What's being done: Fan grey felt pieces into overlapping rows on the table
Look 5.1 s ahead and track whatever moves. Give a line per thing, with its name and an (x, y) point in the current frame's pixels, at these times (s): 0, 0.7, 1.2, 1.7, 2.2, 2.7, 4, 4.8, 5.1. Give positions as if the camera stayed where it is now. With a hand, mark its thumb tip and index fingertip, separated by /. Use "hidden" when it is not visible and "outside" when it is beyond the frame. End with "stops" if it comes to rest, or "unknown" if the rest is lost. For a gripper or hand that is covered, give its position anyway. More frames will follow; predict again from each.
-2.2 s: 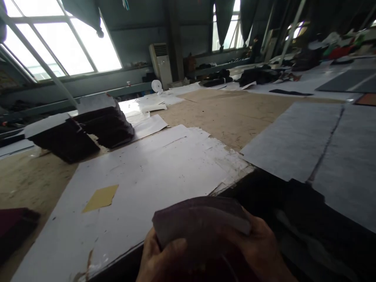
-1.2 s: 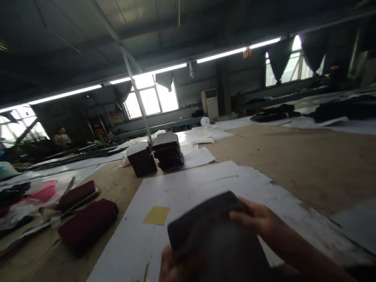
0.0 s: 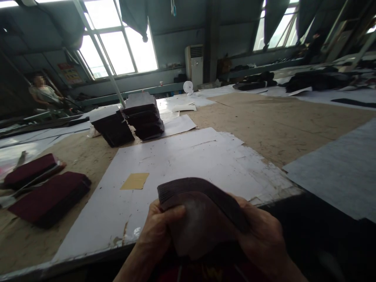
stack of grey felt pieces: (200, 217) (199, 218) (208, 218) (221, 225) (237, 234) (223, 224) (196, 167) (194, 158) (194, 158)
left hand: (185, 208)/(185, 197) (194, 204)/(192, 197) (193, 206)/(191, 201) unknown
right hand: (223, 214)/(220, 200) (209, 195)/(209, 192) (275, 214)/(269, 209) unknown

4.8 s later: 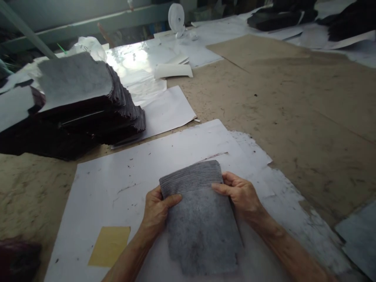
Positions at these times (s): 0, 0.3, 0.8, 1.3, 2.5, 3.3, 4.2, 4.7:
stack of grey felt pieces: (199, 218) (199, 216) (198, 219) (199, 216) (197, 215) (201, 204) (196, 188) (199, 194)
left hand: (181, 195)/(178, 188) (181, 194)/(177, 186) (182, 195)/(177, 188) (182, 197)/(177, 189) (179, 186)/(178, 178) (183, 184)/(178, 176) (179, 173)/(174, 163) (182, 172)/(174, 161)
right hand: (212, 184)/(210, 179) (220, 171)/(217, 179) (234, 172)/(232, 167) (245, 154)/(241, 156) (208, 185)/(209, 178) (210, 180)/(209, 174) (204, 168)/(202, 158) (205, 169)/(204, 153)

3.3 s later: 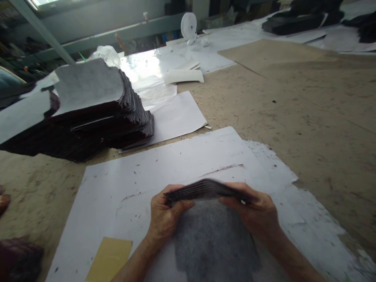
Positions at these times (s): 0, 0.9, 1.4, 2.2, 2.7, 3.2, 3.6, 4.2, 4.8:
stack of grey felt pieces: (213, 227) (206, 206) (209, 213) (201, 207) (204, 204) (206, 203) (207, 202) (206, 200) (208, 210)
left hand: (192, 200)/(186, 189) (187, 186)/(182, 174) (191, 185)/(182, 171) (172, 187)/(162, 179) (184, 171)/(176, 173) (186, 172)/(177, 161) (186, 170)/(184, 162) (187, 163)/(184, 157) (187, 181)/(184, 175)
right hand: (223, 199)/(222, 190) (216, 183)/(214, 171) (217, 184)/(216, 164) (219, 204)/(220, 186) (215, 177)/(221, 170) (214, 175)/(215, 165) (213, 168)/(212, 158) (212, 164)/(213, 157) (215, 181)/(209, 167)

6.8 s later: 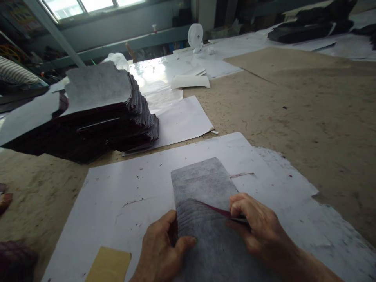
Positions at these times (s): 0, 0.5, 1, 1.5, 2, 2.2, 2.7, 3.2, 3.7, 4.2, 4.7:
stack of grey felt pieces: (214, 241) (229, 266) outside outside outside outside outside outside outside outside outside
left hand: (190, 236)/(186, 230) (197, 242)/(192, 235) outside/(228, 267) outside/(256, 276) outside outside outside/(246, 272) outside/(258, 260) outside/(267, 268) outside outside
right hand: (235, 215)/(238, 220) (252, 240)/(251, 233) outside outside outside outside outside outside outside outside outside

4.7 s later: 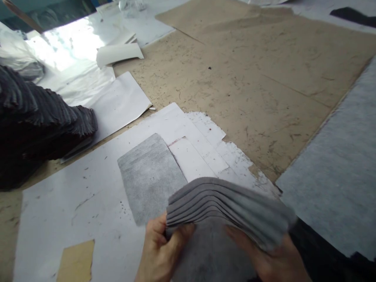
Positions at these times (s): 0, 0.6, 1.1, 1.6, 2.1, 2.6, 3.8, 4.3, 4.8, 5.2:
stack of grey felt pieces: (217, 227) (209, 216) (203, 211) (205, 211) (203, 209) (205, 208) (203, 205) (203, 205) (207, 203) (203, 204)
left hand: (190, 225)/(189, 220) (186, 207)/(177, 198) (176, 212)/(158, 190) (183, 216)/(170, 192) (182, 216)/(174, 192) (175, 188)/(175, 170) (172, 188)/(167, 200) (174, 189)/(169, 175) (173, 187)/(172, 184) (172, 191)/(169, 195)
right hand: (236, 231)/(223, 210) (230, 206)/(232, 190) (234, 213)/(239, 190) (228, 190)/(228, 173) (219, 182)/(220, 177) (216, 178)/(214, 162) (227, 187)/(241, 206) (229, 186)/(232, 171) (227, 184)/(227, 182) (230, 192)/(238, 207)

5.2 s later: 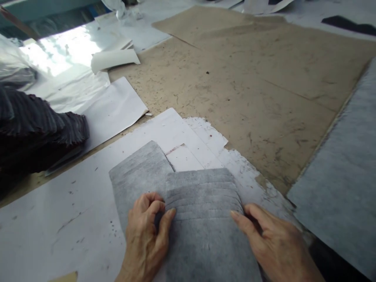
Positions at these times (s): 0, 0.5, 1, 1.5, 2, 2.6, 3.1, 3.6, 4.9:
stack of grey felt pieces: (207, 226) (207, 226) (208, 233) (210, 238) (209, 236) (209, 236) (209, 234) (209, 234) (212, 240)
left hand: (171, 209)/(167, 213) (171, 205)/(167, 217) (169, 207)/(164, 202) (175, 214)/(171, 210) (171, 216)/(166, 228) (170, 217)/(165, 229) (171, 213)/(173, 193) (171, 221)/(165, 231) (174, 224)/(174, 210)
right hand: (238, 210)/(248, 228) (239, 209)/(250, 229) (241, 213)/(248, 202) (232, 209)/(239, 211) (236, 212)/(247, 229) (237, 212)/(252, 231) (235, 207)/(227, 188) (239, 220)/(248, 231) (235, 217)/(229, 205)

